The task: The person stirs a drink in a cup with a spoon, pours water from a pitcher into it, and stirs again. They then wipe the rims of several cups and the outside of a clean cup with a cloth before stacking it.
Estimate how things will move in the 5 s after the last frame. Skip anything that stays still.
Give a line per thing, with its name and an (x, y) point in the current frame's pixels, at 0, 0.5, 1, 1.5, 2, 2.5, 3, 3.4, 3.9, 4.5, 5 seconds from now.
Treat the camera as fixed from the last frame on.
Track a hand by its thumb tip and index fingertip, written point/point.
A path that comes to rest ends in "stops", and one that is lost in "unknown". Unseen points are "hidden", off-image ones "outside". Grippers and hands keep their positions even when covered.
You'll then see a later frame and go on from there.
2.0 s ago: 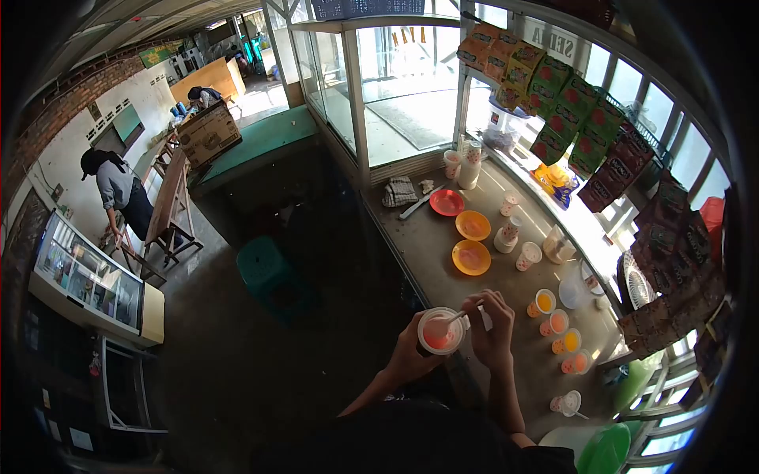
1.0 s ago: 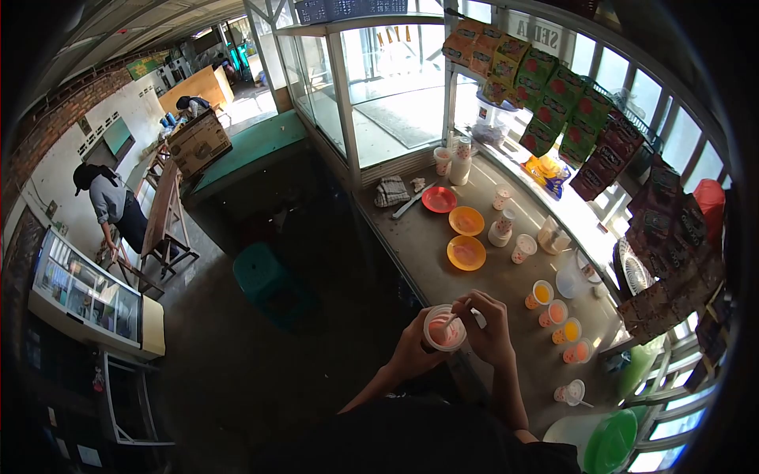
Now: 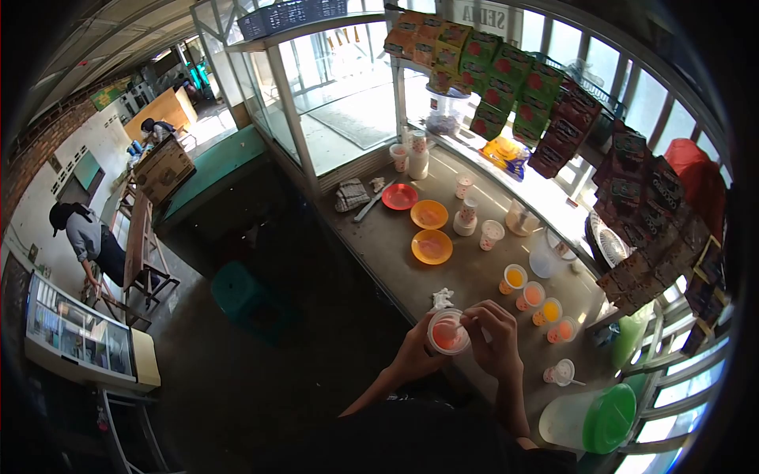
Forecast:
plastic cup of pink drink: (448, 333) (478, 335) (474, 303) (484, 280) (499, 284) (498, 300) (533, 323) (557, 346) (570, 363) (571, 350) (573, 346)
white plastic spoon: (459, 324) (486, 333) (489, 291) (498, 267) (516, 277) (519, 292) (558, 316) (577, 341) (595, 359) (593, 347) (598, 341)
left hand: (458, 350)/(449, 315) (485, 355)/(481, 320) (480, 323)/(479, 286) (487, 300)/(494, 265) (495, 305)/(511, 272) (492, 320)/(512, 289) (528, 343)/(546, 308) (552, 364)/(567, 331) (566, 380)/(580, 348) (566, 369)/(580, 338) (568, 365)/(582, 334)
right hand: (462, 326)/(462, 320) (495, 331)/(495, 325) (491, 290)/(492, 285) (500, 267)/(504, 264) (525, 278)/(527, 278) (524, 294)/(525, 295) (559, 319)/(560, 316) (582, 341)/(584, 339) (596, 356)/(599, 355) (597, 347)/(600, 344) (602, 341)/(603, 340)

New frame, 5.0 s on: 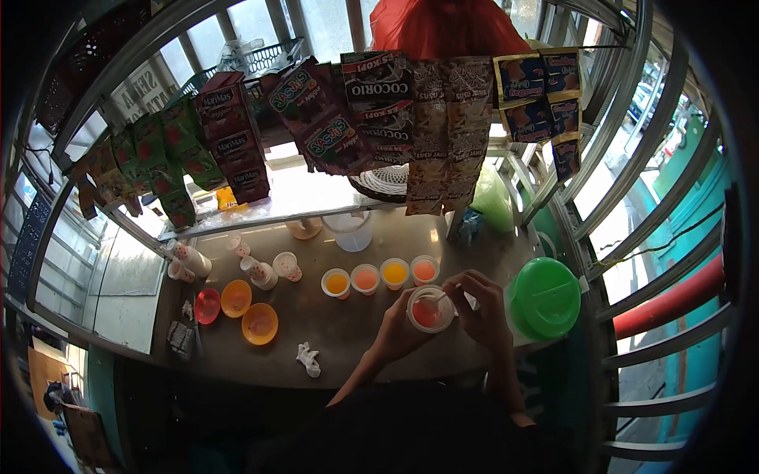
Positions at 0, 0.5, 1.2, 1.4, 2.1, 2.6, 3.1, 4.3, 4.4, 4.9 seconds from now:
plastic cup of pink drink: (429, 309) (435, 315) (434, 321) (432, 324) (384, 327) (394, 327) (430, 325) stops
white plastic spoon: (444, 296) (448, 301) (447, 317) (448, 312) (406, 314) (411, 320) (444, 331) (432, 340) stops
pitcher with green lid: (542, 300) (542, 300) (542, 300) (542, 300) (542, 300) (542, 300) (542, 300) (501, 313) (499, 314) (486, 320)
plastic cup of pale powder: (470, 301) (470, 301) (470, 301) (470, 301) (470, 301) (459, 283) stops
left hand: (443, 328)/(427, 291) (447, 332)/(432, 294) (449, 339)/(435, 302) (447, 340)/(433, 304) (400, 338)/(383, 315) (402, 338)/(389, 318) (435, 342)/(424, 303) (433, 343)/(427, 311) (436, 342)/(430, 314) (438, 340)/(434, 316)
right hand: (448, 292)/(448, 290) (452, 296)/(452, 295) (452, 305)/(453, 304) (451, 307)/(452, 306) (442, 340)/(460, 326) (447, 294)/(462, 288) (507, 354)/(508, 351) (512, 308)/(528, 284) (508, 309)/(526, 284) (475, 319)/(492, 292)

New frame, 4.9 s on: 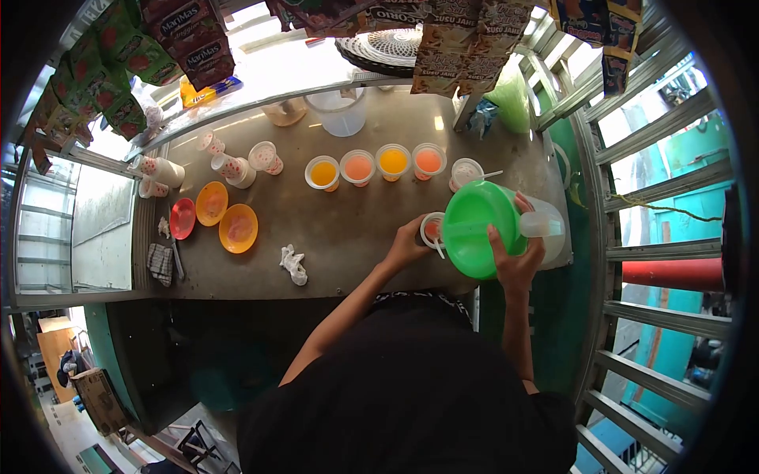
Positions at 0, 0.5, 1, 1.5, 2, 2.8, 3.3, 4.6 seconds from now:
pitcher with green lid: (499, 230) (499, 231) (499, 232) (499, 233) (503, 231) (503, 230) (502, 227) (557, 225)
left hand: (441, 246)/(439, 216) (440, 247)/(437, 217) (441, 248)/(438, 217) (441, 247)/(437, 217) (442, 246)/(426, 209) (441, 247)/(433, 216) (443, 247)/(435, 218) (433, 247)/(420, 215)

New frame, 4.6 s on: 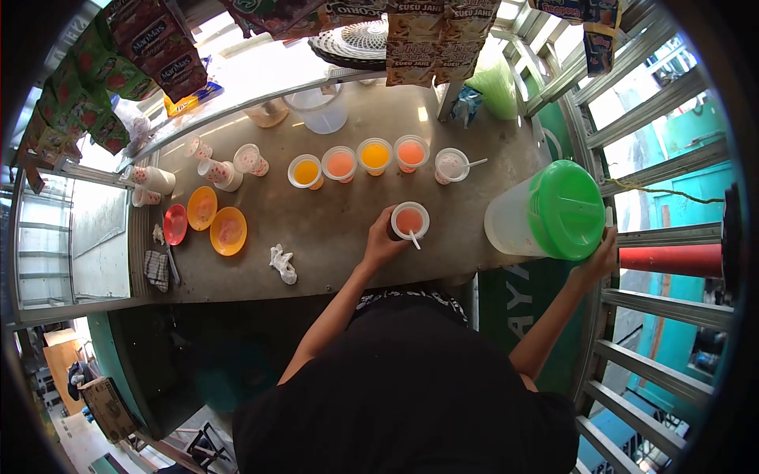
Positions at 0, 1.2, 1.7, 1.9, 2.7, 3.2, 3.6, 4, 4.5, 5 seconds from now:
white plastic spoon: (415, 239) (425, 216) (418, 222) (422, 214) stops
right hand: (609, 228)/(605, 224) (434, 212)/(434, 210) (431, 221)/(430, 222) (432, 215)/(432, 212) (426, 211)/(426, 210) (424, 212)/(427, 211) (427, 208)/(429, 208) (433, 201)/(433, 199) (426, 206)/(427, 201) (425, 209)/(425, 206)

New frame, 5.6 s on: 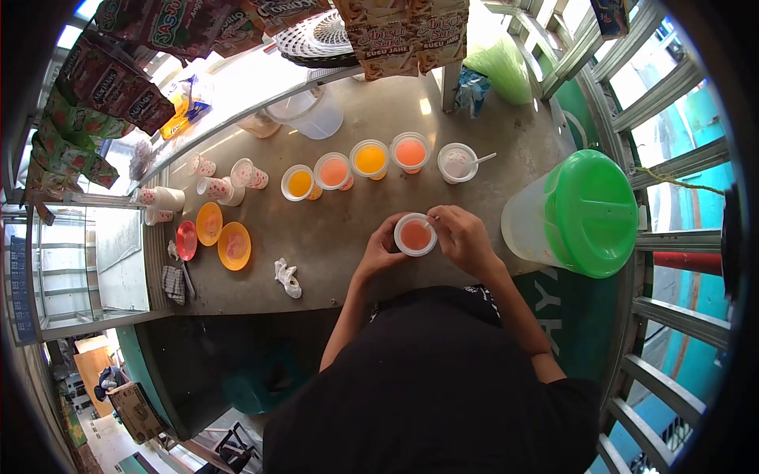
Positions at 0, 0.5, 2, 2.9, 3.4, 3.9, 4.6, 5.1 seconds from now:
white plastic spoon: (428, 223) (423, 227) (423, 227) (418, 237) (423, 229) (416, 228) (419, 224) (421, 221)
left hand: (417, 257)/(410, 213) (415, 254)/(411, 218) (414, 258)/(411, 217) (373, 227)/(402, 210) unknown
right hand: (434, 221)/(433, 216) (426, 224)/(425, 218) (435, 227)/(435, 224) (429, 230)/(430, 228) (438, 226)/(439, 221) (421, 229)/(421, 225) (426, 219)/(425, 214) (429, 217)/(428, 211)

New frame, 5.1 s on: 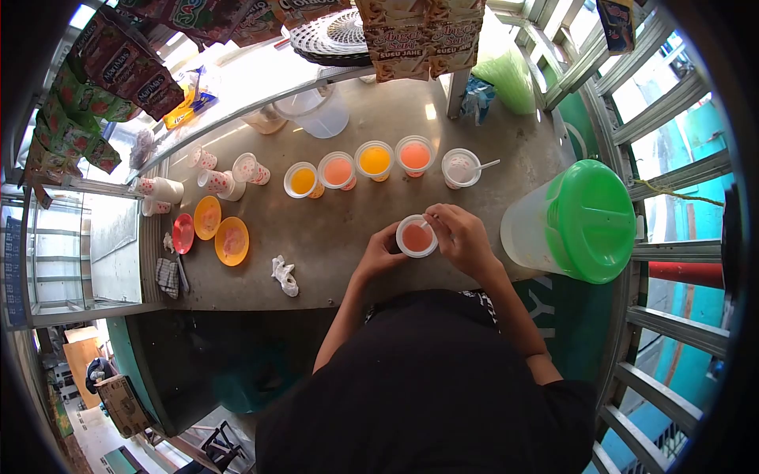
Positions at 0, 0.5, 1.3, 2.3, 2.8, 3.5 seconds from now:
white plastic spoon: (425, 223) (424, 228) (412, 241) (414, 238) (428, 226) (429, 233)
right hand: (432, 219)/(432, 213) (428, 224)/(427, 221) (421, 252)/(421, 246) (420, 246)/(422, 238) (432, 231)/(435, 228) (438, 242)/(433, 230)

